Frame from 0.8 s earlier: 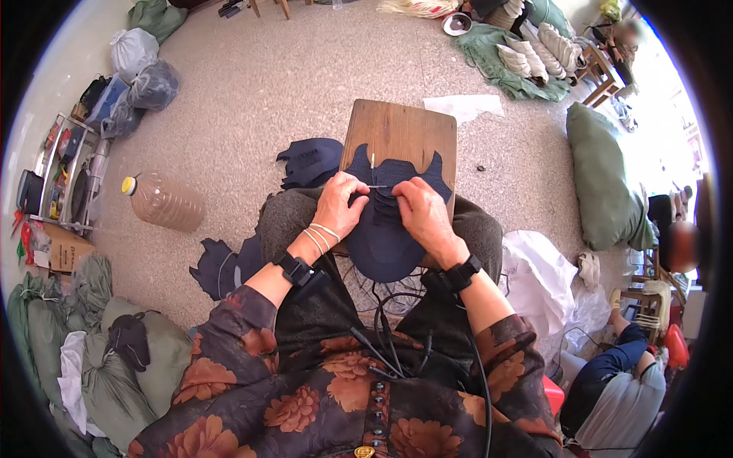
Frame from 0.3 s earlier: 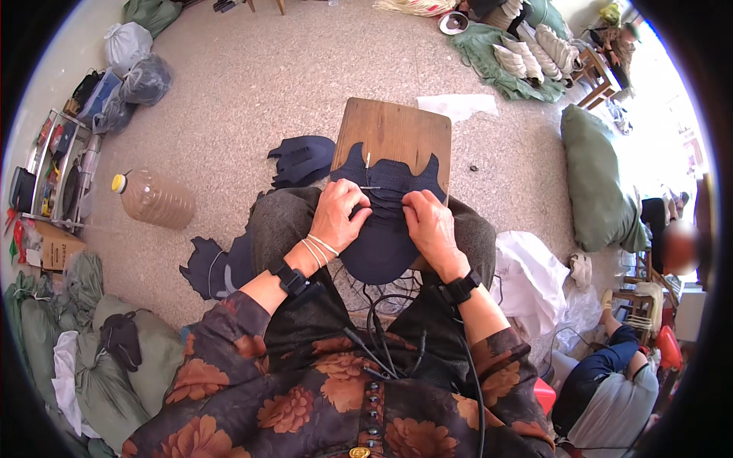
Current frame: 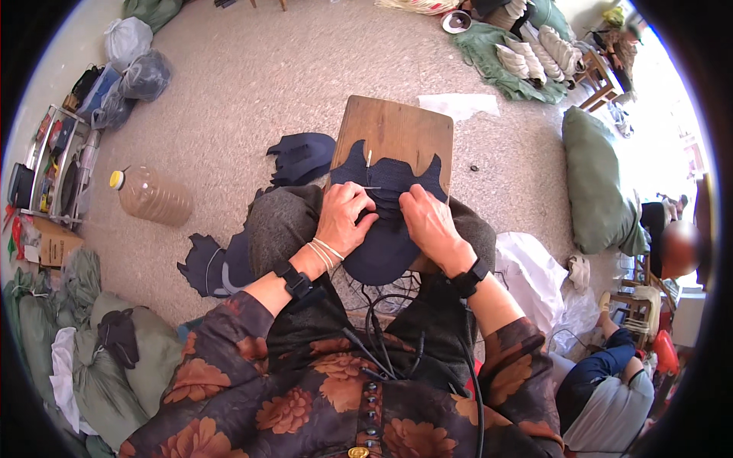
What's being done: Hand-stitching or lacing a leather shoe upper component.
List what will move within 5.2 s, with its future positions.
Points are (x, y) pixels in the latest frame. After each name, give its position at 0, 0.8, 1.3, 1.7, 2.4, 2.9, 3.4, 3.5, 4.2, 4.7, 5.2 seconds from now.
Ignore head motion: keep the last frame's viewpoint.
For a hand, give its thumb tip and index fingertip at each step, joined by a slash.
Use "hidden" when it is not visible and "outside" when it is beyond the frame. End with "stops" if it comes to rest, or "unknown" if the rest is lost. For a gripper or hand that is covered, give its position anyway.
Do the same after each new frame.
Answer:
left hand: (372, 216)/(370, 209) (373, 215)/(369, 207) (373, 215)/(369, 203) (363, 209)/(364, 202) (359, 210)/(364, 194) (362, 212)/(360, 204) (372, 225)/(361, 210) (371, 227)/(360, 211) (370, 226)/(365, 219) (366, 217)/(362, 210) (374, 206)/(374, 199)
right hand: (407, 211)/(408, 209) (405, 215)/(408, 213) (410, 215)/(412, 215) (416, 212)/(418, 210) (373, 212)/(374, 205) (415, 228)/(415, 226) (397, 231)/(401, 226) (398, 234)/(403, 230) (394, 219)/(394, 217) (415, 217)/(418, 212) (414, 217)/(416, 215)

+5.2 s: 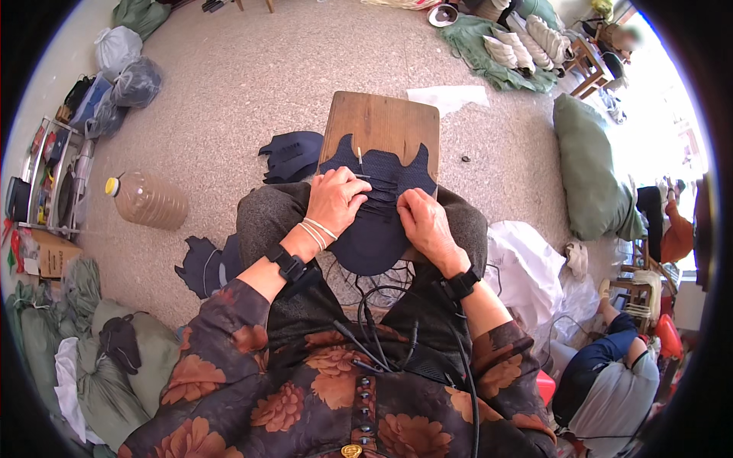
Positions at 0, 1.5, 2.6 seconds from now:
metal lacing needle: (361, 176) (364, 174) (375, 183)
left hand: (363, 198)/(363, 191) (357, 193)/(356, 187) (358, 188)/(353, 178)
right hand: (403, 207)/(405, 205) (383, 172)/(382, 165) (387, 186)/(386, 182)

